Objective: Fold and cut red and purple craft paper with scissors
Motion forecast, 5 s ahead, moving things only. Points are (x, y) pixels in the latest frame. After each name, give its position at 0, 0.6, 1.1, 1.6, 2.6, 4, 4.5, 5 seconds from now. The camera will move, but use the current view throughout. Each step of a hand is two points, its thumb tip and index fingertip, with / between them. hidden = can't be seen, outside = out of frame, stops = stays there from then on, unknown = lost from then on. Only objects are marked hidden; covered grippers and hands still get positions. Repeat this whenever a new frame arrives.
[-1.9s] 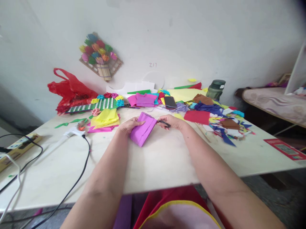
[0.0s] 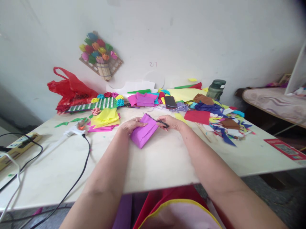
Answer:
folded purple craft paper: (144, 131) (144, 131) (145, 132) (145, 131) (138, 115) (150, 116) stops
black-handled scissors: (160, 122) (159, 122) (159, 121) (162, 119) (182, 120) stops
left hand: (147, 125)/(150, 123) (148, 125)/(151, 122) (149, 126)/(153, 124) (147, 124)/(150, 122) (135, 111)/(134, 110) (146, 113)/(142, 108) (146, 114)/(143, 112) (148, 115)/(147, 117)
right hand: (154, 125)/(157, 125) (154, 125)/(156, 124) (154, 124)/(157, 125) (157, 121)/(158, 120) (153, 123)/(152, 118) (156, 118)/(156, 113) (154, 118)/(155, 120) (154, 114)/(152, 116)

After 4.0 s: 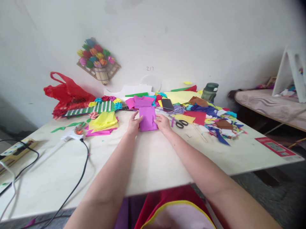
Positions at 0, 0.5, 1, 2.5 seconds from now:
folded purple craft paper: (148, 119) (148, 120) (148, 119) (137, 115)
left hand: (144, 116)/(140, 111) (145, 116)/(141, 115) (146, 118)/(145, 120) (133, 113)/(132, 114)
right hand: (154, 120)/(154, 116) (152, 120)/(153, 122) (152, 117)/(150, 119) (148, 105)/(148, 106)

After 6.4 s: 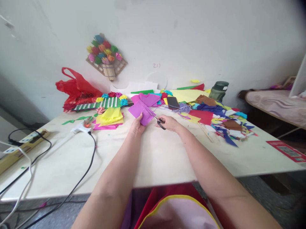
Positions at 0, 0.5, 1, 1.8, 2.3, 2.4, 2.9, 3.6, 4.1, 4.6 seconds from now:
right hand: (155, 125)/(157, 121) (155, 126)/(158, 120) (154, 125)/(158, 119) (155, 125)/(159, 116) (155, 125)/(159, 116) (155, 125)/(159, 115) (156, 125)/(159, 116) (155, 123)/(158, 113) stops

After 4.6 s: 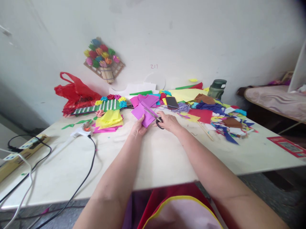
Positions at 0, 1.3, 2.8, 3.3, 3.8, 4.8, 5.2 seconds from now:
folded purple craft paper: (144, 115) (144, 114) (153, 118) stops
black-handled scissors: (157, 119) (163, 117) (174, 124) stops
thin purple paper strip: hidden hidden hidden hidden (160, 115) (161, 111) (168, 109)
left hand: (145, 115)/(145, 112) (144, 115)/(143, 112) (154, 119)/(154, 117) (155, 119)/(155, 116) (155, 119)/(155, 116) (154, 118)/(154, 116) (152, 117)/(152, 115)
right hand: (155, 123)/(157, 113) (161, 121)/(162, 116) (159, 117)/(157, 116) (160, 117)/(158, 116) (161, 118)/(160, 119) (162, 116)/(161, 117) (174, 113)/(172, 113)

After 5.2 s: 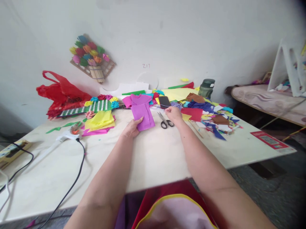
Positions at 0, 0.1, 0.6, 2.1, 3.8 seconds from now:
black-handled scissors: (164, 122) (164, 122) (163, 116) (174, 121) (174, 121)
left hand: (145, 118)/(144, 115) (144, 117)/(144, 115) (144, 117)/(144, 115) (141, 113)/(140, 120) (138, 111)/(142, 117)
right hand: (166, 112)/(164, 113) (172, 113)/(170, 111) (156, 122)/(155, 118) (148, 119)/(153, 121) (148, 121)/(148, 119)

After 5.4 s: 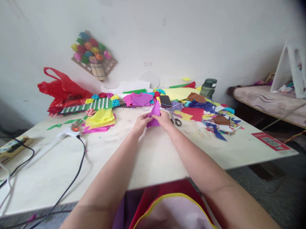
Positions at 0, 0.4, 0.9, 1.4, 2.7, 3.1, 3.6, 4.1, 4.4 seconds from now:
folded purple craft paper: (154, 116) (147, 116) (148, 116) (146, 116) (147, 113) (146, 112) (145, 119) (146, 119) (151, 118)
left hand: (151, 118)/(153, 118) (143, 120)/(142, 119) (144, 115)/(146, 115) (143, 114)/(144, 114) unknown
right hand: (152, 115)/(153, 114) (151, 117)/(151, 115) (153, 117)/(153, 115) (154, 118)/(157, 107) (160, 110)/(158, 110) (161, 108)/(159, 108) (154, 118)/(155, 113) (160, 114)/(159, 115) (172, 112)/(172, 108)

